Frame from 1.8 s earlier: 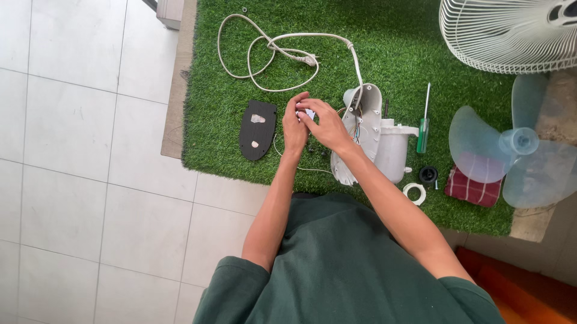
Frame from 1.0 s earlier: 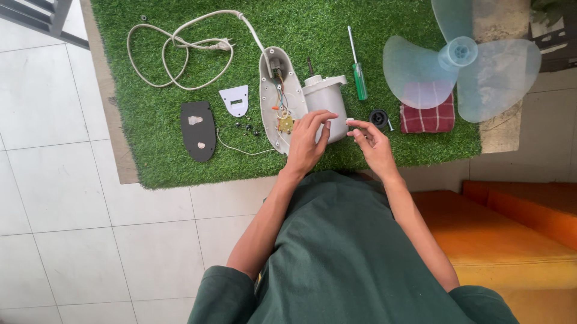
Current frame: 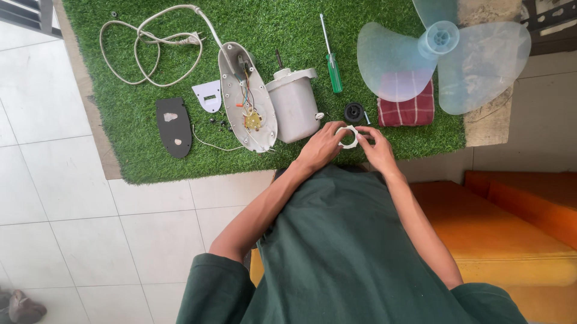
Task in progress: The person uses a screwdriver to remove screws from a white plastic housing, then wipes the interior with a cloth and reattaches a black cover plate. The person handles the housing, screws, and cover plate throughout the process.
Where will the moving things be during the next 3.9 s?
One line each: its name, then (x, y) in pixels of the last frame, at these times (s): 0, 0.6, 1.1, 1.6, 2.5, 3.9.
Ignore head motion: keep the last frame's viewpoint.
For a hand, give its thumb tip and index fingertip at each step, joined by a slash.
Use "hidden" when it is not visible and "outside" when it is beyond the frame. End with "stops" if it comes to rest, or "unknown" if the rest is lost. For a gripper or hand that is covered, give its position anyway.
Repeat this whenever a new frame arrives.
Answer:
white plastic ring nut: (347, 137) (345, 137) (346, 135) (344, 139) (338, 142) (326, 140)
left hand: (340, 147)/(348, 132) (335, 147)/(343, 137) (340, 130)/(341, 129) (338, 133)/(338, 133) (337, 153)/(337, 142) (251, 136)/(242, 128)
right hand: (358, 136)/(357, 129) (356, 141)/(356, 132) (358, 139)/(357, 127) (355, 141)/(355, 131) (349, 145)/(347, 131) (265, 141)/(267, 127)

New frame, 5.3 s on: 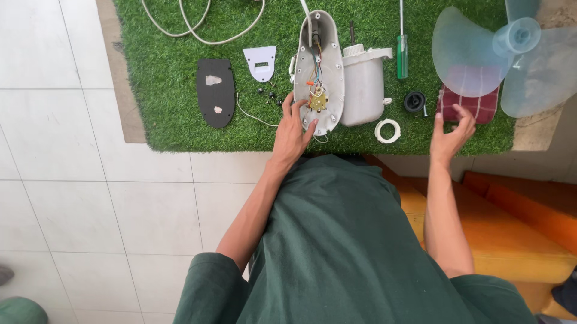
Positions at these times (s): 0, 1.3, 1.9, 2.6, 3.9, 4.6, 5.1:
white plastic fan housing: (318, 75) (328, 75) (331, 75) (331, 74) (332, 74) (338, 71) (331, 77)
red checked cloth: (468, 96) (463, 140) (371, 91) (352, 93) (344, 128) (312, 114) (333, 47)
left hand: (316, 120)/(303, 100) (308, 104)/(307, 94) (312, 105)/(310, 93) (313, 104)/(311, 92) (313, 102)/(312, 91) (321, 118)/(318, 101) (319, 115)/(311, 89)
right hand: (436, 116)/(455, 107) (515, 155)/(494, 140) (366, 107)/(376, 85) (358, 104)/(346, 85) (349, 139)/(343, 130) (318, 124)/(312, 107) (337, 60)/(332, 42)

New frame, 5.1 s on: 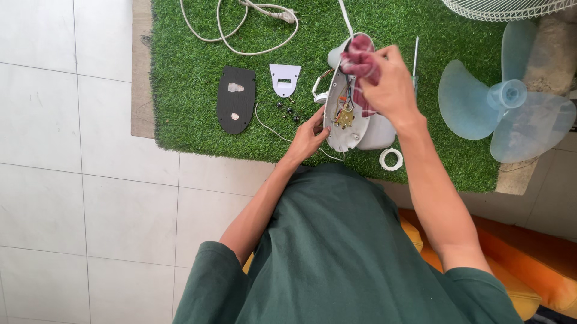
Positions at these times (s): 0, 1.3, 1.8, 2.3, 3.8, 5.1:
white plastic fan housing: (348, 95) (348, 95) (350, 96) (348, 95) (346, 94) (333, 76)
red checked cloth: (362, 68) (364, 85) (390, 82) (376, 109) (365, 125) (414, 138)
left hand: (329, 129)/(325, 103) (326, 128)/(324, 104) (326, 127)/(324, 104) (325, 127)/(324, 103) (323, 127)/(320, 106) (316, 108)/(320, 101)
right hand: (362, 81)/(359, 64) (365, 101)/(362, 81) (388, 95)/(386, 76) (376, 137)/(362, 111) (361, 147)/(353, 124) (436, 144)/(458, 149)

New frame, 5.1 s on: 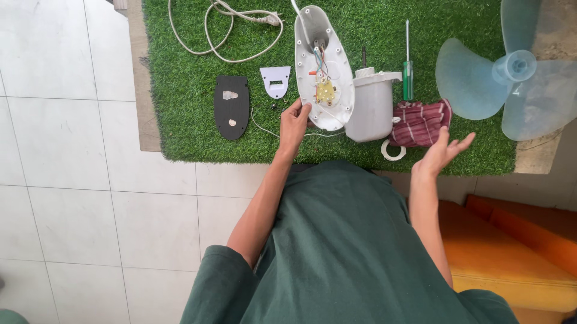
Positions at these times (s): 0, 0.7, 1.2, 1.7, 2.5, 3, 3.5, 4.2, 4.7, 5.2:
white plastic fan housing: (323, 70) (324, 82) (343, 83) (346, 88) (333, 77) (327, 81) (335, 85) (339, 90) stops
left hand: (310, 104)/(314, 97) (309, 115)/(315, 111) (331, 123)/(317, 100) (324, 96)/(328, 94) (300, 70)/(334, 73) (294, 81)/(326, 80) (308, 87)/(332, 92) (314, 91)/(334, 92) (315, 91)/(337, 96) (328, 96)/(336, 96)
right hand: (444, 128)/(470, 131) (394, 106)/(398, 91) (356, 106)/(360, 91) (362, 110)/(362, 98) (350, 146)/(345, 139) (351, 147)/(356, 129) (339, 117)/(342, 102) (344, 99)/(352, 87) (343, 107)/(345, 92) (333, 106)/(338, 98)

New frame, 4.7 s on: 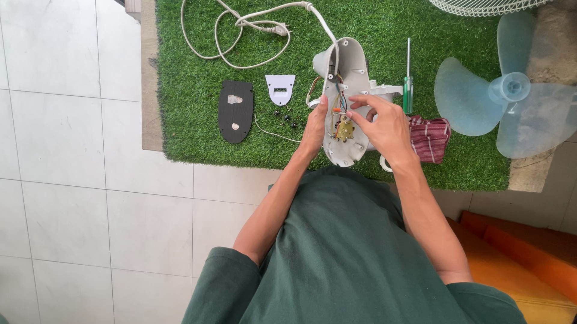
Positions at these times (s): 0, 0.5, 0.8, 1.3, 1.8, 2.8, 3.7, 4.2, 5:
left hand: (321, 98)/(342, 105) (334, 104)/(341, 105) (334, 114)/(339, 103) (336, 117)/(341, 105) (337, 119)/(341, 111) (338, 117)/(340, 105) (345, 119)/(344, 107) (347, 114)/(346, 106) (347, 119)/(347, 106)
right hand: (348, 114)/(350, 100) (338, 114)/(343, 106) (345, 113)/(348, 100) (343, 61)/(342, 39) (342, 63)/(338, 44) (347, 123)/(350, 108) (355, 130)/(357, 110) (352, 127)/(357, 109) (353, 122)/(359, 106)

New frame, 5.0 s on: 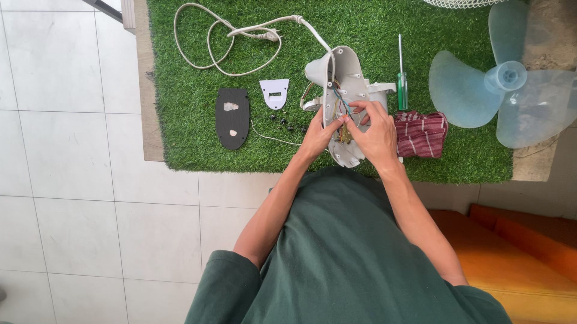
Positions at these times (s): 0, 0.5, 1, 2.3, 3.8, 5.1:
white plastic fan housing: (344, 106) (344, 106) (344, 107) (346, 108) (336, 100) (328, 108)
left hand: (342, 119)/(342, 107) (342, 117)/(341, 107) (342, 118)/(340, 106) (338, 123)/(339, 108) (321, 97)/(315, 94) (318, 100)/(307, 94)
right hand: (346, 121)/(351, 106) (348, 122)/(352, 107) (346, 121)/(352, 107) (359, 116)/(369, 91) (353, 111)/(358, 92) (347, 117)/(353, 93)

